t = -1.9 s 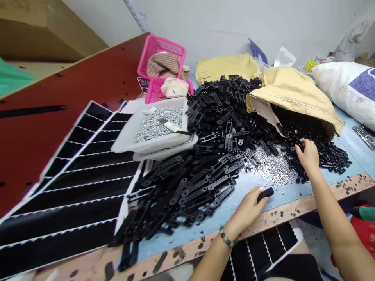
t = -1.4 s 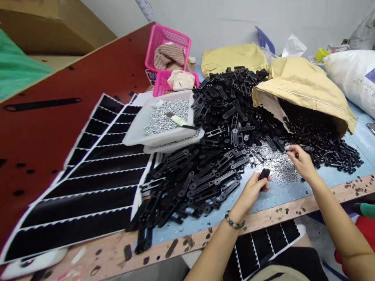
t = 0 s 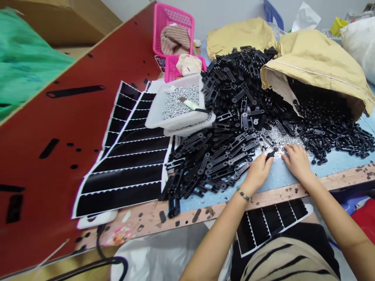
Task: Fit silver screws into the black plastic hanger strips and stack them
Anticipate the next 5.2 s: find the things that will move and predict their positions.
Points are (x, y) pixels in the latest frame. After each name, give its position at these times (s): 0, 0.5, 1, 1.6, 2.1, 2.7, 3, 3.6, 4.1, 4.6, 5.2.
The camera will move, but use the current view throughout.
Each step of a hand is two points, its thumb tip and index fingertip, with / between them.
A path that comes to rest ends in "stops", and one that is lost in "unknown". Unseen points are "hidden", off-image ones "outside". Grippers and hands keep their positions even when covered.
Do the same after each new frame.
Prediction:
black plastic hanger strip: (268, 156) (268, 161) (267, 159) (269, 170) (271, 170) (271, 170) (270, 170) (270, 173) (269, 176) (266, 174) (266, 174)
black plastic hanger strip: hidden hidden hidden hidden hidden hidden hidden hidden (241, 177) (267, 158) (266, 153)
left hand: (271, 159)/(273, 159) (271, 165)/(274, 158) (268, 160)/(272, 160) (271, 172)/(274, 171) (271, 171)/(273, 169) (270, 171)/(273, 170) (270, 172)/(273, 170) (270, 172)/(272, 172) (268, 179)/(274, 171) (267, 163)/(267, 163) (272, 156)/(272, 152)
right hand: (285, 154)/(284, 148) (288, 150)/(288, 152) (274, 174)/(273, 172) (280, 175)/(275, 171) (279, 173)/(275, 172) (279, 176)/(277, 175) (278, 174)/(277, 174) (278, 178)/(276, 178) (272, 147)/(273, 140) (287, 150)/(276, 149) (275, 154)/(270, 154)

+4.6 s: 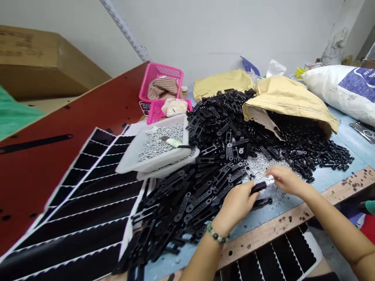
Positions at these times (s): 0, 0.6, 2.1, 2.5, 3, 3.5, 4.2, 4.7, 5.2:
left hand: (258, 192)/(258, 192) (261, 183)/(261, 179) (262, 188)/(266, 188) (262, 185)/(265, 186) (260, 187)/(263, 189) (260, 187)/(263, 188) (259, 186)/(264, 189) (260, 185)/(264, 188) (258, 189)/(263, 191)
right hand: (277, 175)/(265, 175) (264, 180)/(259, 181) (270, 189)/(267, 189) (271, 188)/(269, 188) (269, 191)/(267, 191) stops

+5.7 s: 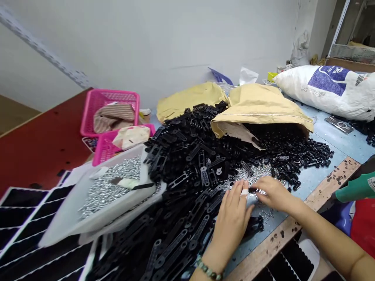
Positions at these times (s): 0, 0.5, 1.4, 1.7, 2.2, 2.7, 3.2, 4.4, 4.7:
black plastic hanger strip: (253, 227) (253, 227) (253, 227) (258, 233) (248, 260) (257, 241) (250, 248) stops
black plastic hanger strip: (251, 190) (247, 228) (247, 228) (254, 231) (245, 248) (253, 238) (247, 241) stops
black plastic hanger strip: hidden (238, 196) (250, 210) (249, 230) (231, 237) (246, 250) (234, 218) (245, 226) (245, 226)
black plastic hanger strip: hidden hidden hidden hidden hidden hidden hidden (242, 184) (229, 191)
left hand: (247, 205)/(249, 189) (244, 197)/(245, 192) (256, 211)/(252, 218) (257, 230)/(253, 235) (246, 242)/(241, 228) (255, 256)/(254, 235) (238, 217)/(241, 213) (244, 191)/(241, 184) (239, 189)/(238, 188)
right hand: (256, 194)/(250, 189) (261, 161)/(257, 157) (265, 203)/(263, 201) (269, 227)/(266, 218) (269, 224)/(259, 216) (264, 216)/(263, 218) (257, 209)/(255, 211) (252, 187)/(247, 182) (271, 162)/(269, 160)

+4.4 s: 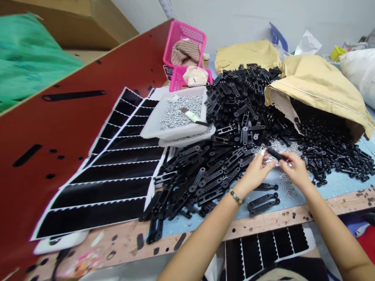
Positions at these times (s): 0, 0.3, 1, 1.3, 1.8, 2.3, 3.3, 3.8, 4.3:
black plastic hanger strip: (276, 155) (265, 154) (267, 155) (270, 160) (273, 167) (278, 179) (276, 188) stops
left hand: (274, 161)/(272, 153) (270, 157)/(268, 155) (267, 161)/(269, 158) (275, 165)/(274, 162) (270, 171)/(267, 173) (273, 180)/(275, 181) (269, 166)/(267, 165) (282, 161)/(283, 160) (284, 170)/(280, 168)
right hand: (280, 160)/(276, 154) (303, 146)/(300, 143) (275, 155)/(269, 146) (273, 160)/(274, 158) (277, 181)/(277, 178) (281, 184)/(277, 181) (299, 151)/(295, 151) (297, 157)/(293, 152) (289, 167)/(284, 164)

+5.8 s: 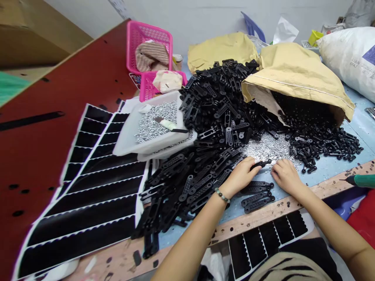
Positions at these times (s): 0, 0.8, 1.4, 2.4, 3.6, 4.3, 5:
black plastic hanger strip: (259, 165) (263, 172) (260, 178) (261, 183) (255, 182) stops
left hand: (261, 166)/(260, 170) (264, 173)/(266, 174) (275, 149)/(278, 149) (262, 183)/(263, 185) (272, 154)/(274, 159) (241, 182)/(244, 178) (260, 199)/(265, 202)
right hand: (272, 171)/(273, 173) (270, 177)/(267, 175) (282, 151)/(281, 153) (266, 174)/(261, 170) (283, 174)/(280, 175) (262, 190)/(262, 194) (285, 152)/(283, 149)

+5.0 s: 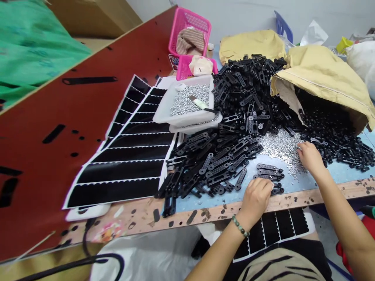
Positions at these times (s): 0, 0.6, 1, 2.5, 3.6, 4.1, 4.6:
green electric screwdriver: outside outside outside outside (318, 159) (299, 153) (302, 154)
left hand: (270, 187)/(273, 191) (274, 186)/(277, 189) (270, 184)/(275, 186) (272, 194)/(274, 197) (274, 192)/(271, 166) stops
right hand: (299, 149)/(296, 147) (292, 149)/(290, 148) (293, 165)/(286, 164) outside (294, 159)/(297, 154) (278, 160)/(282, 154) (284, 160)/(287, 155)

